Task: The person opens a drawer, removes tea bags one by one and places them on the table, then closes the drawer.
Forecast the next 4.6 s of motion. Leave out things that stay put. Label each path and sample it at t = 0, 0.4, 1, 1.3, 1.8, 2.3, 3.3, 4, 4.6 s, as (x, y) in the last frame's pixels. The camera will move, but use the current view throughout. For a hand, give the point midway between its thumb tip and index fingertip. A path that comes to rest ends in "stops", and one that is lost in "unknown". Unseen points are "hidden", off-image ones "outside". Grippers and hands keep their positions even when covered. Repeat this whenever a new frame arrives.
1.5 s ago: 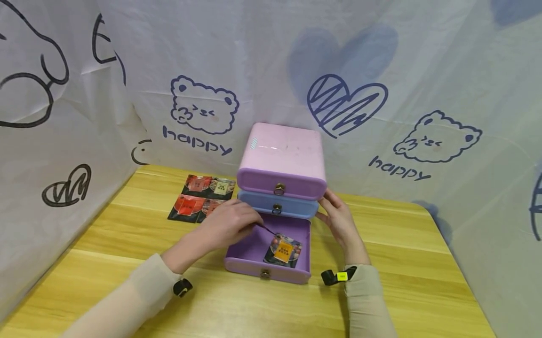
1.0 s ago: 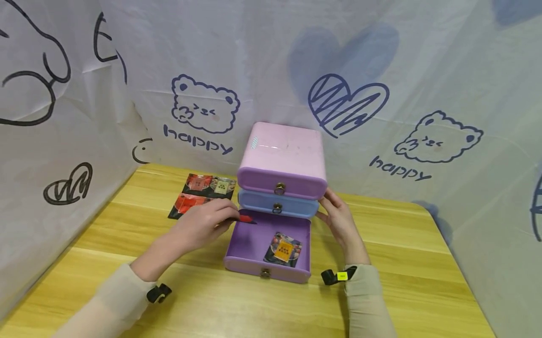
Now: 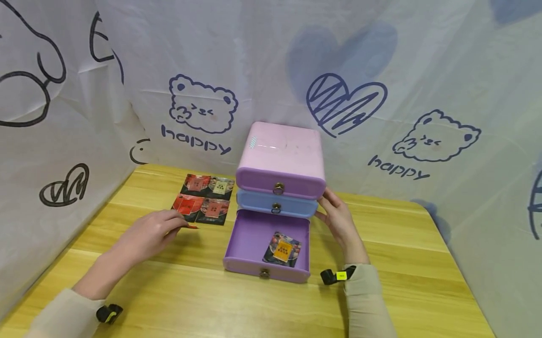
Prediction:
red and black tea bag: (188, 226) (179, 231) (175, 233) (175, 236) stops
left hand: (187, 225) (180, 228) (177, 233) (175, 236) (178, 243) (182, 241) (183, 235) (214, 217) (251, 220)

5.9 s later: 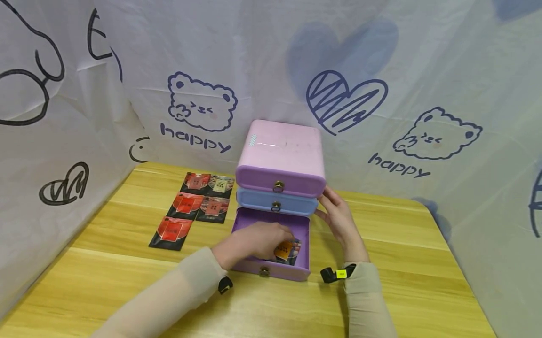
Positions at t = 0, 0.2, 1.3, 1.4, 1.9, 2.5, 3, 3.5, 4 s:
orange-label tea bag: (284, 250) (284, 250) (286, 248) (286, 247) (287, 243) (283, 240) (280, 237) (273, 229) (256, 220)
left hand: (282, 247) (282, 247) (286, 248) (286, 247) (286, 240) (281, 235) (277, 235) (268, 229) (253, 220)

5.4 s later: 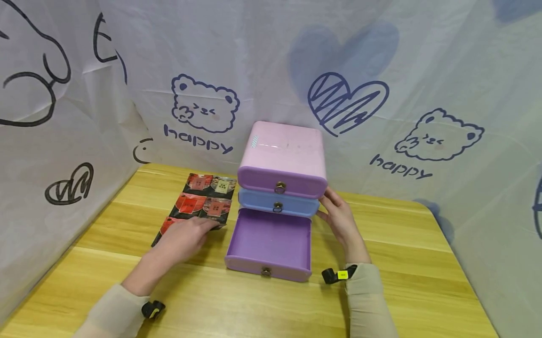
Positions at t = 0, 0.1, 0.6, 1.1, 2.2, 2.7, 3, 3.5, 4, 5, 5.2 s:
orange-label tea bag: (214, 226) (214, 226) (211, 228) (209, 236) (209, 236) (208, 236) stops
left hand: (214, 225) (214, 227) (216, 230) (216, 237) (218, 239) (218, 239) (218, 240) (225, 226) (248, 237) (274, 281) (272, 280)

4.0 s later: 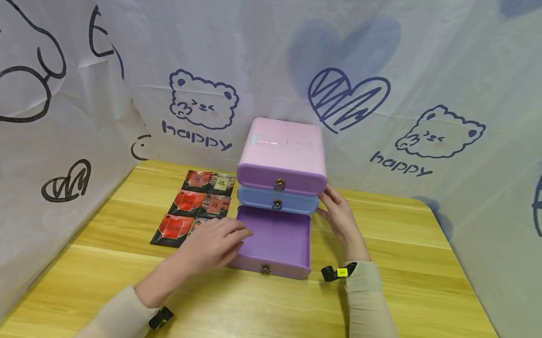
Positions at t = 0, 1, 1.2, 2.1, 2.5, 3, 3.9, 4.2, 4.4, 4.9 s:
purple plastic drawer: (268, 245) (268, 245) (268, 245) (269, 246) (269, 245) (269, 245) (269, 241) (270, 238) (271, 236) (271, 233)
left hand: (247, 234) (273, 278) (272, 278) (270, 278) (268, 279) (267, 277) (266, 268) (266, 264) (267, 261) (268, 253)

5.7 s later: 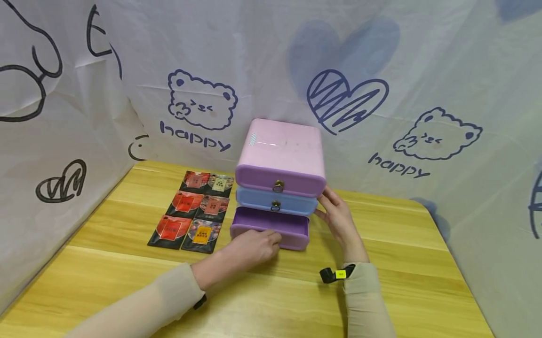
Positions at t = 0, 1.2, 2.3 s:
left hand: (267, 243) (273, 227) unknown

